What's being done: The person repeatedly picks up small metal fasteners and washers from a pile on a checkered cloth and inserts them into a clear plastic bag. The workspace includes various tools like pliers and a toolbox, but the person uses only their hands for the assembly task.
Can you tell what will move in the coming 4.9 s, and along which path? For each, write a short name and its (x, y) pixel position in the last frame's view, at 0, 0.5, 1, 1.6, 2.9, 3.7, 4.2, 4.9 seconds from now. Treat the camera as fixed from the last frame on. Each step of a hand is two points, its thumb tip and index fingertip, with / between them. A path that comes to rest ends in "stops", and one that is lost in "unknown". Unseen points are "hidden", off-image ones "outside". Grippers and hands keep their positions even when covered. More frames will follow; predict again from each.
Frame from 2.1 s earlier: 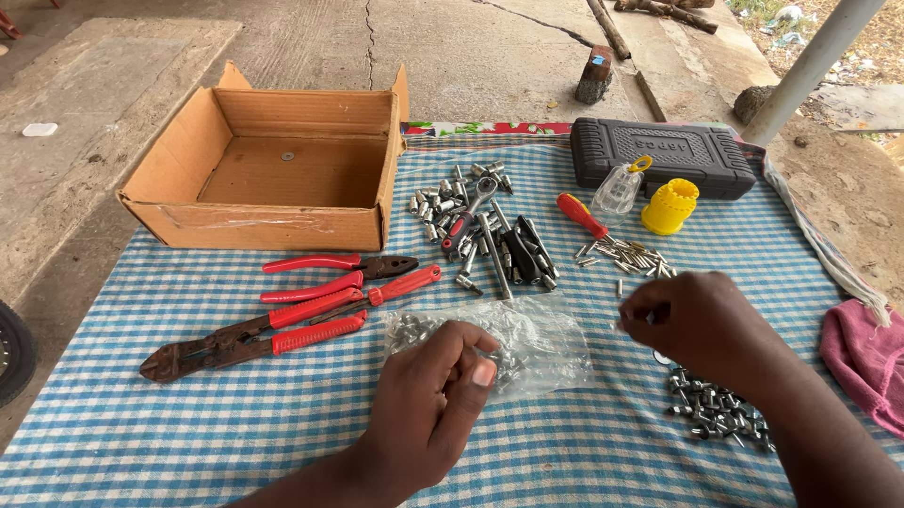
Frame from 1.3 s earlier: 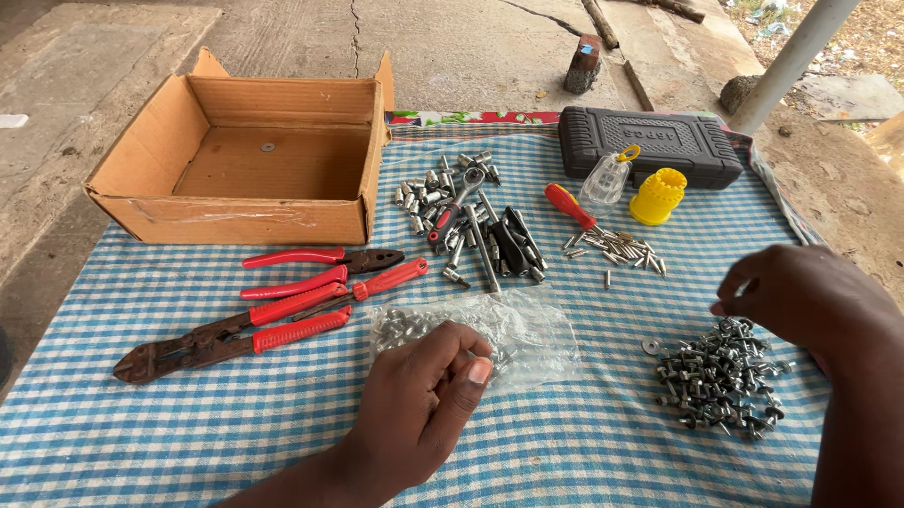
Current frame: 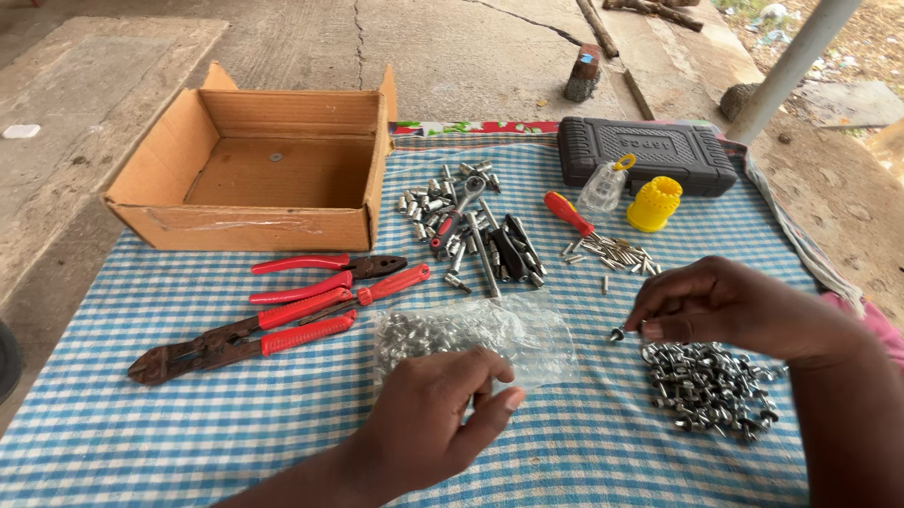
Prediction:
small metal screw with washer: (617, 334) (525, 379) (528, 384) hidden hidden hidden hidden hidden
small metal screw with washer: hidden hidden hidden hidden (528, 392) (526, 393) (557, 343) hidden
small metal screw with washer: hidden (703, 299) (703, 299) (703, 299) (703, 299) (703, 299) (703, 299) (684, 288)
left hand: (519, 397)/(504, 386) (525, 406)/(506, 379) (523, 400)/(501, 402) (479, 342)/(475, 353) (525, 406)/(511, 385) (520, 393)/(513, 410) (501, 377)/(502, 357) (498, 376)/(492, 352)
right hand: (649, 336)/(630, 331) (551, 378)/(534, 364) (545, 400)/(528, 378) (585, 337)/(569, 316) (542, 402)/(537, 383) (535, 411)/(546, 396) (566, 352)/(566, 335) (670, 290)/(688, 268)

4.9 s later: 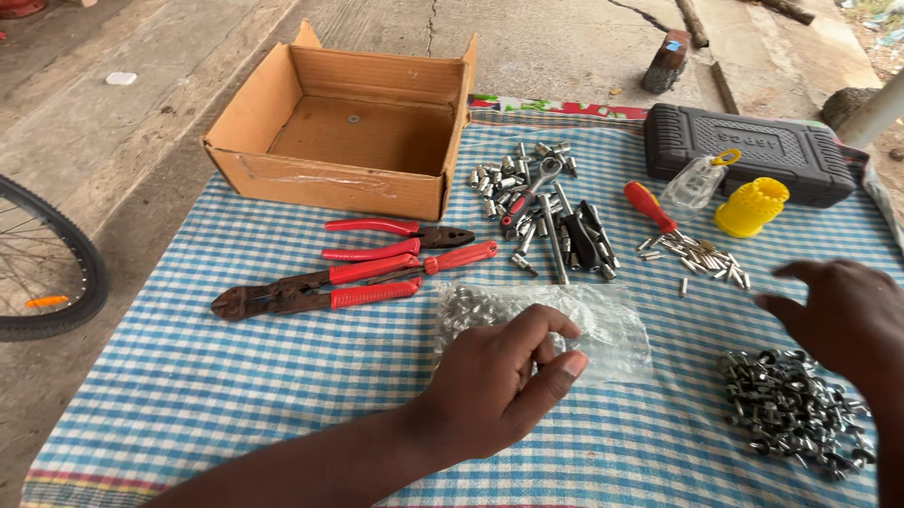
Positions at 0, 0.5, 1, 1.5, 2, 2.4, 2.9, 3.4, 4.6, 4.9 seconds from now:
small metal screw with washer: (775, 301) (756, 295) (644, 346) (597, 374) (590, 375) (591, 380) (593, 375) (678, 317) hidden hidden
small metal screw with washer: hidden hidden hidden hidden hidden hidden hidden hidden (791, 355) (672, 313)
left hand: (578, 365)/(571, 340) (580, 370)/(571, 344) (598, 388)/(583, 346) (600, 401)/(591, 363) (595, 418)/(584, 375) (597, 405)/(583, 372) (593, 398)/(584, 370) (580, 362)/(566, 331) (592, 384)/(580, 350) (596, 390)/(582, 356)
right hand: (751, 301)/(775, 281) (761, 294)/(767, 289) (667, 357)/(656, 335) (621, 390)/(618, 374) (617, 397)/(620, 383) (615, 398)/(619, 384) (619, 397)/(620, 382) (681, 331)/(692, 320) (809, 367)/(794, 349) (689, 341)/(672, 312)

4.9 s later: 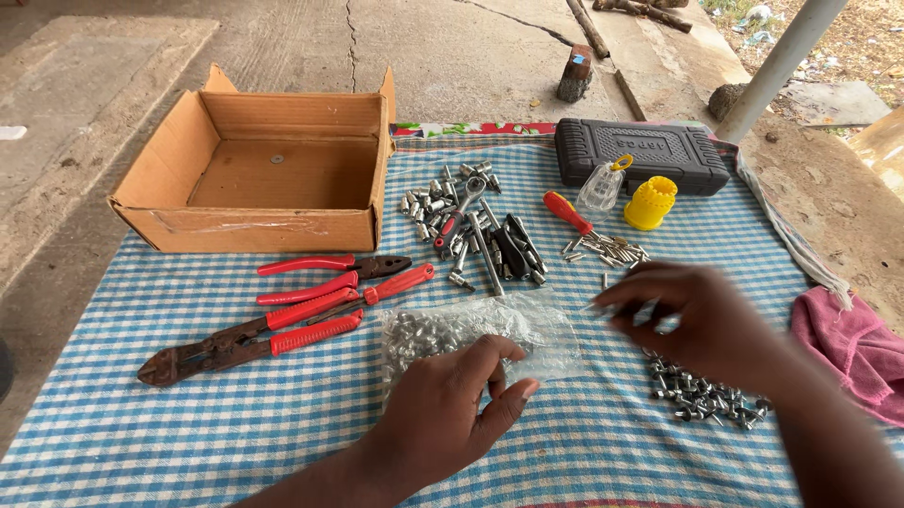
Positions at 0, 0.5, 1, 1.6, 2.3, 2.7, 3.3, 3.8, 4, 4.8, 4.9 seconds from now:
small metal screw with washer: (595, 306) (526, 361) (527, 370) (530, 371) hidden hidden hidden hidden hidden hidden hidden
small metal screw with washer: hidden hidden hidden hidden hidden (587, 300) (527, 379) (531, 372) (533, 385) stops
left hand: (532, 390)/(518, 360) (526, 384)/(514, 358) (522, 392)/(510, 364) (518, 376)/(502, 373) (518, 376)/(501, 375) (526, 387)/(508, 368) (535, 400)/(518, 372) (531, 398)/(517, 380) (525, 380)/(515, 401) (524, 392)/(512, 396) (525, 392)/(503, 408)
right hand: (612, 330)/(594, 306) (538, 381)/(516, 343) (537, 381)/(534, 358) (526, 385)/(525, 361) (600, 314)/(600, 301) (584, 318)/(577, 298) (545, 387)/(535, 370) (544, 394)/(542, 370) (542, 401)/(541, 376) (542, 404)/(542, 380) (543, 407)/(542, 383)

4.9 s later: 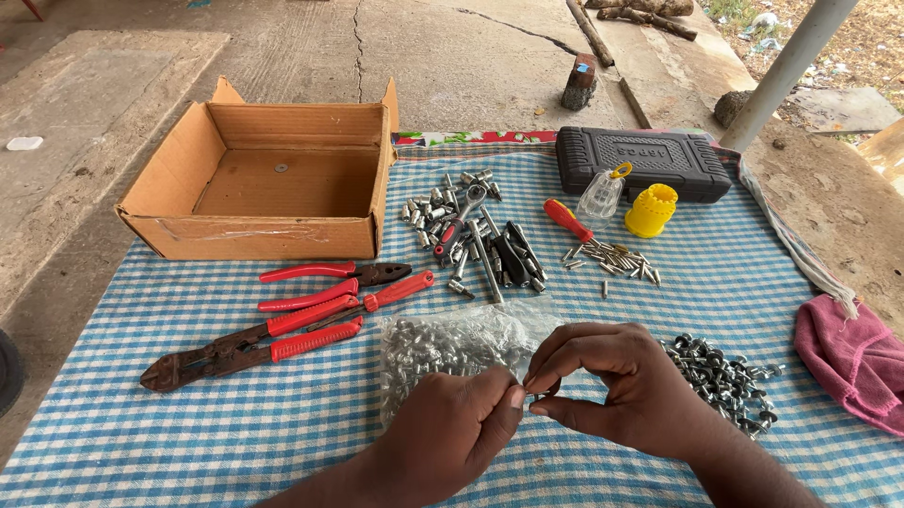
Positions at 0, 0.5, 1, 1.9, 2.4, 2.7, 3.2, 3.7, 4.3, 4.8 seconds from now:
small metal screw with washer: (533, 395) (634, 301) hidden hidden hidden hidden hidden hidden hidden hidden
small metal screw with washer: hidden hidden hidden hidden (638, 345) (619, 346) (550, 368) (523, 393) (520, 382) (525, 366)
left hand: (523, 399)/(501, 415) (526, 400)/(512, 394) (529, 405)/(514, 397) (530, 408)/(513, 404) (532, 410)/(517, 403) (531, 415)/(516, 402) (535, 412)/(520, 377) (534, 423)/(515, 404) (523, 402)/(525, 380) (518, 384)/(522, 362)
right hand: (540, 414)/(540, 390) (608, 314)/(608, 296) (664, 350)/(685, 339) (679, 333)/(685, 320) (637, 354)/(630, 343) (609, 357)/(604, 341) (555, 385)/(552, 364) (540, 408)/(542, 397) (543, 407)/(538, 390) (563, 359)/(547, 358)

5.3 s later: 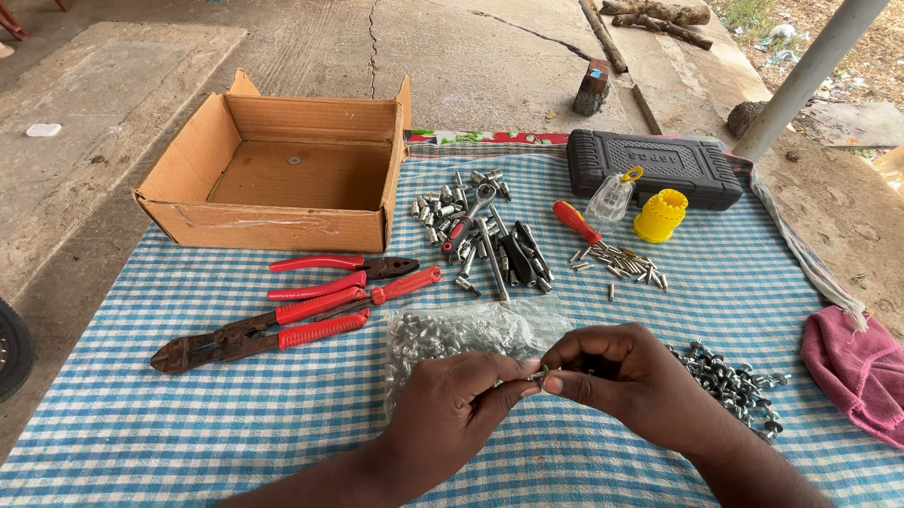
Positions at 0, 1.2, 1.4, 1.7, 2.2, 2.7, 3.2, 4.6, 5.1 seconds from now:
left hand: (533, 392)/(535, 370) (530, 382)/(524, 368) (533, 388)/(525, 367) (541, 405)/(530, 359) (540, 400)/(541, 368) (534, 385)/(530, 363) (528, 385)/(515, 388) (532, 397)/(521, 395) (532, 395)/(516, 397)
right hand: (549, 383)/(540, 379) (597, 339)/(585, 320) (612, 334)/(582, 302) (563, 382)/(553, 360) (558, 390)/(556, 377) (554, 376)/(572, 370) (545, 405)/(559, 393) (553, 404)/(560, 389) (590, 348)/(587, 325)

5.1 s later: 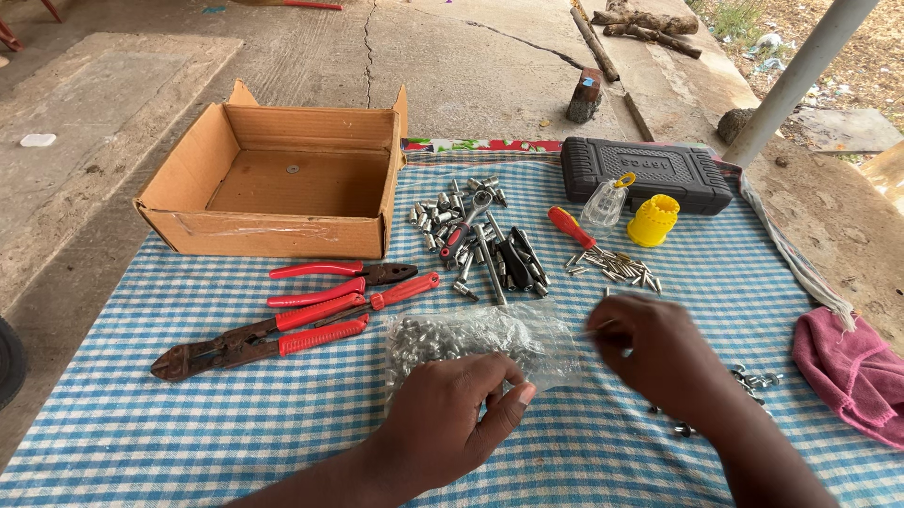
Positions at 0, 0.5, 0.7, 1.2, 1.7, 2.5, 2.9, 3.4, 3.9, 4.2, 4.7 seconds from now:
small metal screw with washer: hidden hidden hidden (639, 313) (529, 387) (530, 390) (619, 305) hidden hidden hidden hidden
small metal screw with washer: hidden hidden hidden hidden hidden hidden hidden hidden hidden (567, 361) (539, 386)
left hand: (530, 397)/(515, 398) (533, 398)/(515, 402) (533, 398)/(513, 405) (535, 401)/(517, 405) (549, 411)/(529, 382) (536, 401)/(518, 398) (533, 397)/(519, 390) (513, 378)/(512, 375) (523, 385)/(513, 381) (536, 397)/(520, 365) (531, 400)/(515, 401)
right hand: (586, 350)/(583, 328) (624, 356)/(645, 348) (639, 356)/(641, 349) (632, 323)/(637, 314) (548, 389)/(540, 379) (549, 402)/(551, 388) (627, 315)/(628, 299) (626, 316)/(633, 302) (636, 342)/(651, 334) (581, 375)/(578, 361) (550, 409)/(542, 379)

